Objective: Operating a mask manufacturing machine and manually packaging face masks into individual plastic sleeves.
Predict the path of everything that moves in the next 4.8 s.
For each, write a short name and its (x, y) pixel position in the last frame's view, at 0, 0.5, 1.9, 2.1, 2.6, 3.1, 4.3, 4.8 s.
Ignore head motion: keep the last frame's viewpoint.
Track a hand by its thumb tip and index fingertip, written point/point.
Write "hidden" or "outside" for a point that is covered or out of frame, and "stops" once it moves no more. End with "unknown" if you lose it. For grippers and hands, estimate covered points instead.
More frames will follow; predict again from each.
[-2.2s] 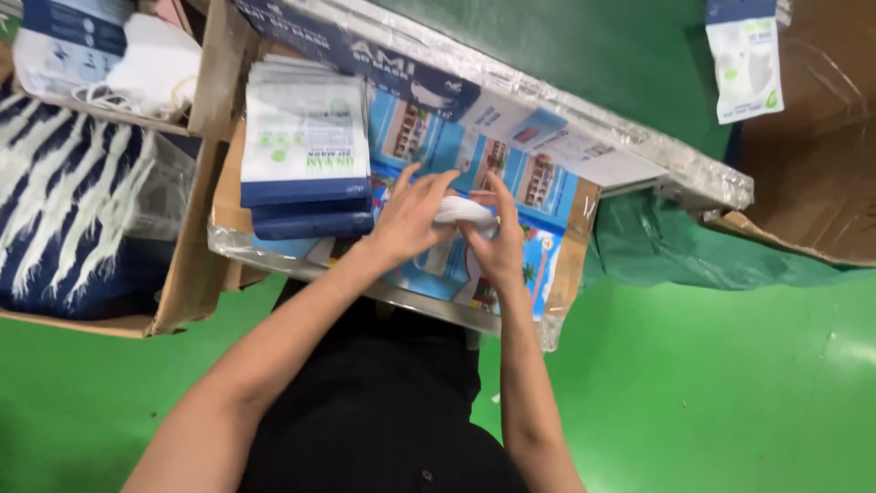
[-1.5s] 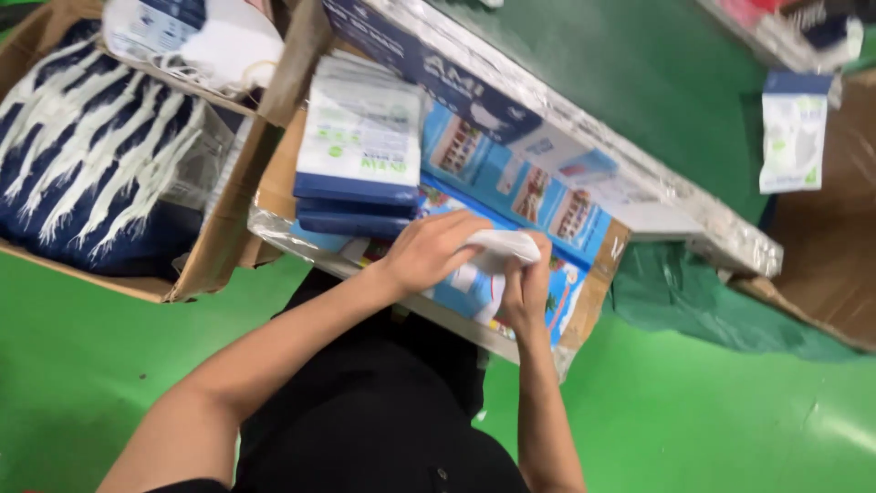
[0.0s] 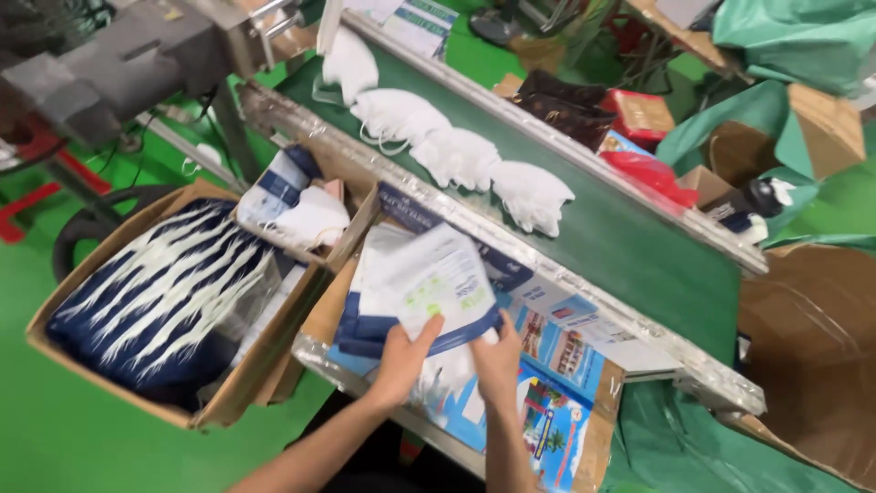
white and blue mask pouch: (438, 288) (450, 269) (483, 376) (490, 376) (725, 279) hidden hidden hidden
stack of white masks: (531, 196) (531, 196) (531, 196) (531, 196) (531, 196) (566, 208) (522, 355) (478, 366)
left hand: (439, 322)/(443, 310) (450, 320)/(448, 307) (474, 333)/(467, 329) (486, 338)/(482, 331) (383, 295)/(357, 268) (547, 312)/(543, 250) (501, 379)/(510, 325) (413, 329)/(418, 321)
right hand: (473, 326)/(482, 309) (479, 343)/(476, 328) (545, 348)/(549, 343) (537, 355)/(538, 351) (583, 196)/(592, 184) (562, 237)/(574, 226) (539, 389)/(542, 375) (501, 348)/(496, 340)

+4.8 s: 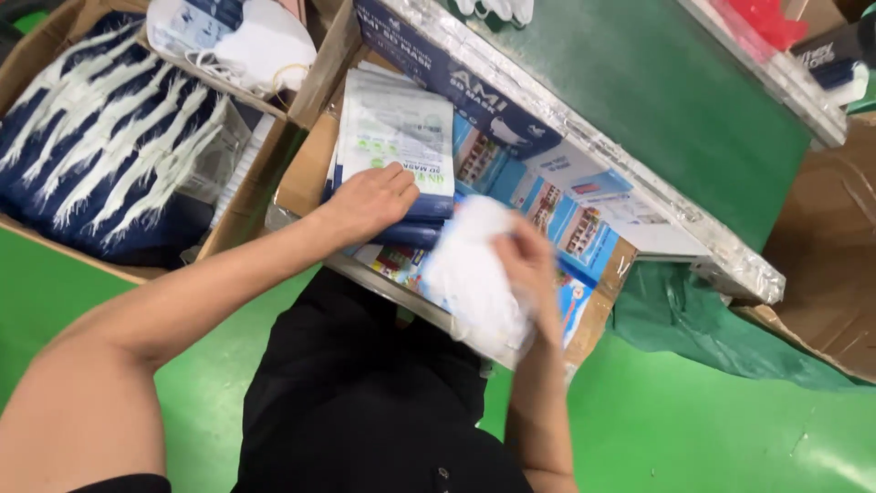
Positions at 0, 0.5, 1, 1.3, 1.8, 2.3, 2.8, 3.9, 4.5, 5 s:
stack of white masks: (475, 271) (431, 245) (443, 234) (458, 256) (486, 240) hidden hidden hidden hidden hidden
white and blue mask pouch: (397, 148) (397, 150) (410, 169) (445, 171) (467, 163) (516, 179) (511, 249) (755, 149) stops
stack of white masks: (495, 8) (495, 8) (495, 8) (495, 8) (495, 8) (495, 8) (495, 8) (495, 8) (563, 208) (520, 254)
left hand: (399, 209)/(405, 200) (404, 223)/(408, 215) (427, 212)/(428, 199) (459, 221)/(461, 207) (469, 201)/(470, 186) (482, 211)/(488, 197) (489, 234)/(482, 185) (371, 235)/(415, 197) (547, 231)/(568, 178) (497, 263)/(520, 216)
right hand: (502, 235)/(498, 226) (459, 224)/(459, 214) (472, 214)/(472, 206) (488, 212)/(500, 203) (527, 241)/(528, 235) (508, 228)/(513, 214) (552, 234)/(557, 224) (615, 39)/(633, 15) (572, 237)/(613, 176) (505, 269)/(547, 227)

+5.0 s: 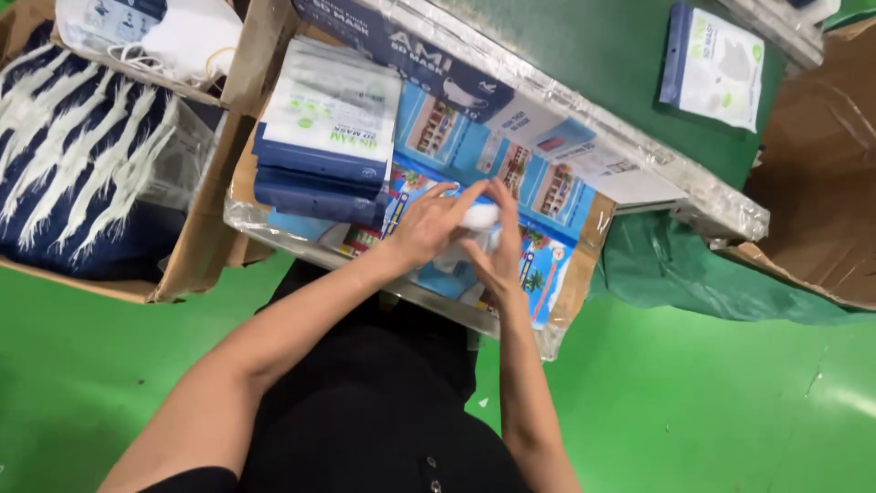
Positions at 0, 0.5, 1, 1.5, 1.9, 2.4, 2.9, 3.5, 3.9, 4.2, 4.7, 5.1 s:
stack of white masks: (474, 216) (473, 212) (534, 235) (360, 221) (375, 215) (389, 216) (370, 235) (414, 239) (367, 220) hidden hidden hidden
white and blue mask pouch: (330, 116) (330, 116) (330, 116) (334, 127) (335, 127) (360, 126) (395, 139) (455, 117) (387, 106) (447, 121) (444, 149) (472, 224)
left hand: (462, 232)/(477, 179) (477, 236)/(477, 187) (382, 200)/(381, 168) (333, 185)/(333, 179) (338, 185)/(335, 181) (376, 160)/(373, 153) (400, 175)/(399, 165) (393, 208)/(367, 175) (366, 168)/(366, 153) (399, 189)/(399, 164) (404, 198)/(386, 164) (412, 201)/(401, 185)
right hand: (469, 236)/(507, 189) (500, 234)/(533, 199) (522, 224)/(526, 213) (411, 192)/(405, 185) (415, 187)/(403, 171) (437, 179)/(438, 181) (436, 187)/(445, 167) (468, 185)/(477, 167) (430, 199)/(428, 178) (454, 181)/(455, 165) (478, 191)/(484, 176) (502, 209)/(506, 197)

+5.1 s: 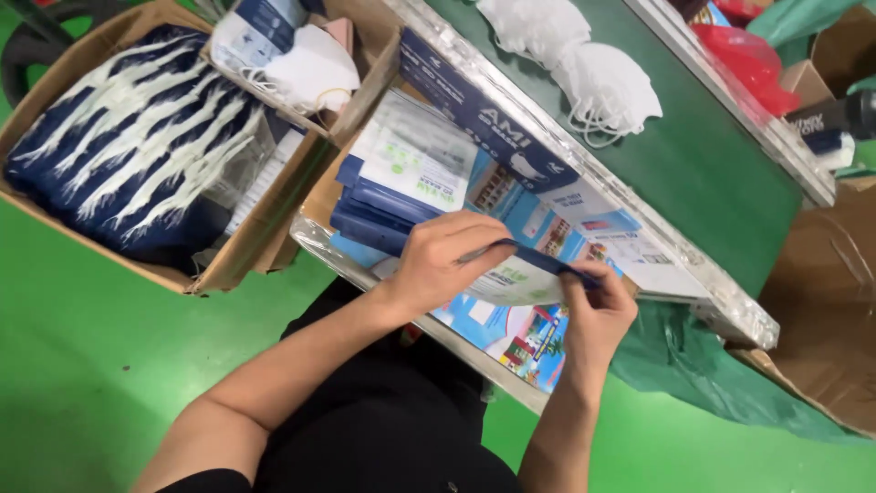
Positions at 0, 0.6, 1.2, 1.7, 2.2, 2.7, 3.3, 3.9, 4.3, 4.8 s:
white and blue mask pouch: (527, 274) (708, 273) (799, 230) (799, 230) (799, 230) hidden hidden hidden hidden hidden
stack of white masks: (608, 88) (608, 88) (596, 112) (460, 98) (329, 68) stops
stack of white masks: (534, 25) (534, 25) (534, 25) (534, 25) (532, 41) (586, 205) (536, 274) (602, 258) (445, 261) (460, 244)
white and blue mask pouch: (411, 162) (411, 162) (411, 162) (411, 162) (411, 162) (411, 162) (411, 162) (411, 162) (437, 168) (441, 170)
left hand: (513, 248)/(509, 233) (439, 207)/(430, 174) (420, 194)/(410, 146) (452, 111)/(465, 49) (351, 120)/(331, 40) (558, 227)/(582, 174) (527, 287)/(562, 230) (433, 212)/(435, 205) (433, 229)/(437, 222) (453, 228)/(458, 215)
right hand: (565, 268)/(572, 258) (729, 282)/(743, 278) (594, 112)/(617, 87) (511, 100)/(498, 66) (542, 34)/(581, 11) (596, 234)/(631, 192) (517, 292)/(579, 249) (608, 277)/(604, 272) (482, 237)/(473, 226) (493, 228)/(497, 215)

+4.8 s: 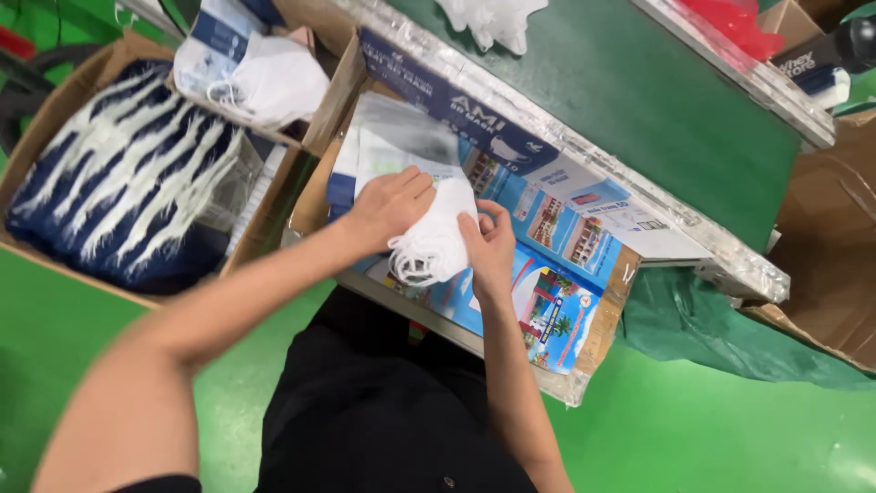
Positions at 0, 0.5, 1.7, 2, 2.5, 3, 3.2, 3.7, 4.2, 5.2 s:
stack of white masks: (435, 236) (474, 250) hidden hidden hidden hidden hidden hidden hidden hidden
white and blue mask pouch: (408, 164) (492, 163) (483, 175) (534, 236) (545, 264) (756, 205) (817, 133) (817, 133) hidden hidden
stack of white masks: (490, 19) (490, 19) (490, 19) (490, 19) (490, 19) (490, 19) (490, 19) (480, 19) (548, 236) (554, 240)
left hand: (422, 220)/(424, 207) (464, 232)/(463, 219) (468, 229)/(465, 206) (484, 238)/(474, 185) (490, 237)/(482, 231) (399, 175)/(384, 139) (373, 179)/(340, 139) (407, 160)/(393, 108) (524, 236)/(547, 199) (412, 215)/(412, 206)
right hand: (464, 216)/(468, 203) (499, 218)/(511, 204) (516, 241)/(515, 225) (527, 250)/(533, 235) (551, 256)/(559, 252) (760, 245)/(761, 252) (672, 143)/(709, 116) (487, 24)/(516, 11) (555, 255)/(612, 207) (560, 241)/(564, 223)

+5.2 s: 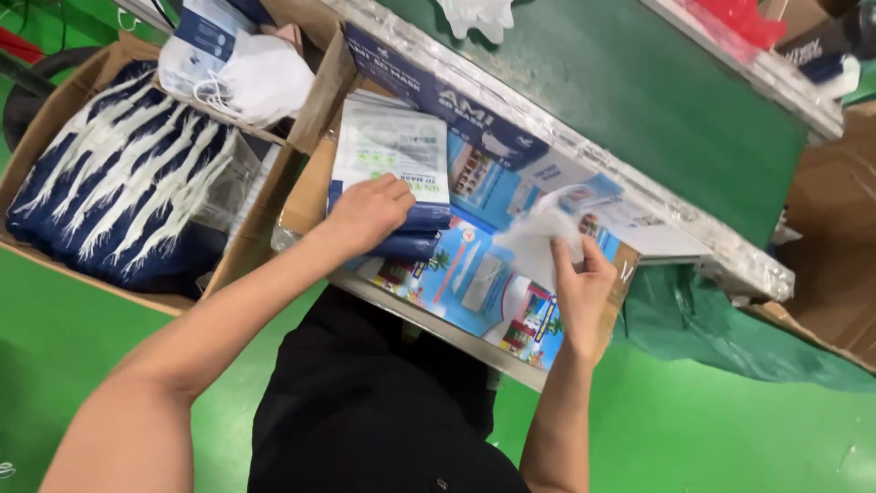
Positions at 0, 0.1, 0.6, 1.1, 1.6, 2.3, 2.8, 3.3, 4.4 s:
stack of white masks: (545, 240) (487, 245) (438, 243) (445, 263) hidden hidden hidden hidden hidden
white and blue mask pouch: (393, 162) (394, 158) (395, 163) (444, 168) (475, 174) (532, 197) (475, 276) (687, 202) (789, 149)
stack of white masks: (476, 15) (476, 15) (476, 15) (476, 15) (476, 15) (476, 15) (476, 15) (476, 15) (587, 256)
left hand: (404, 215)/(405, 206) (404, 215)/(406, 209) (421, 205)/(422, 199) (432, 205)/(430, 178) (467, 227)/(465, 205) (461, 226)/(440, 176) (468, 235)/(447, 235) (462, 219)/(454, 180) (533, 244)/(553, 213)
right hand: (553, 240)/(558, 222) (520, 228)/(524, 212) (459, 214)/(462, 208) (478, 212)/(485, 197) (500, 216)/(502, 199) (554, 222)/(555, 207) (554, 245)/(558, 236) (719, 203)/(721, 208) (573, 262)/(638, 211)

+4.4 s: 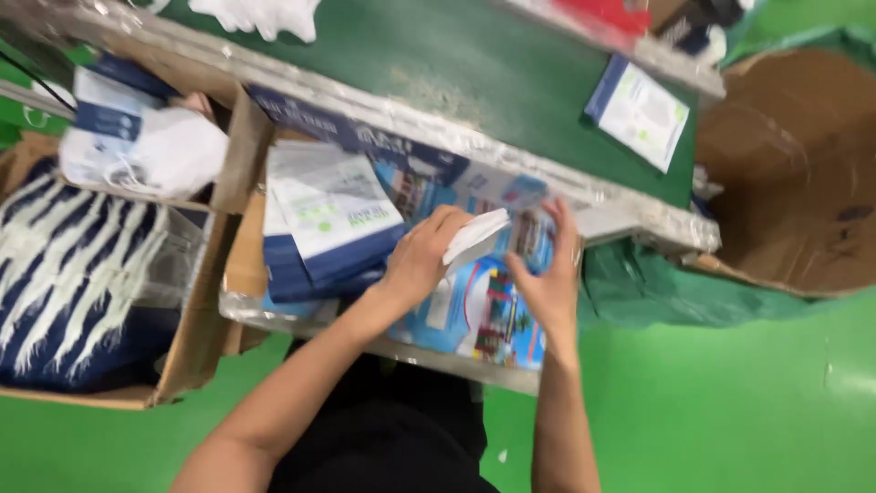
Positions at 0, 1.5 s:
stack of white masks: (475, 237) (381, 271)
white and blue mask pouch: (342, 219) (328, 204)
left hand: (461, 241)/(469, 209) (357, 246)/(359, 237)
right hand: (496, 249)/(539, 191) (403, 244)/(402, 223)

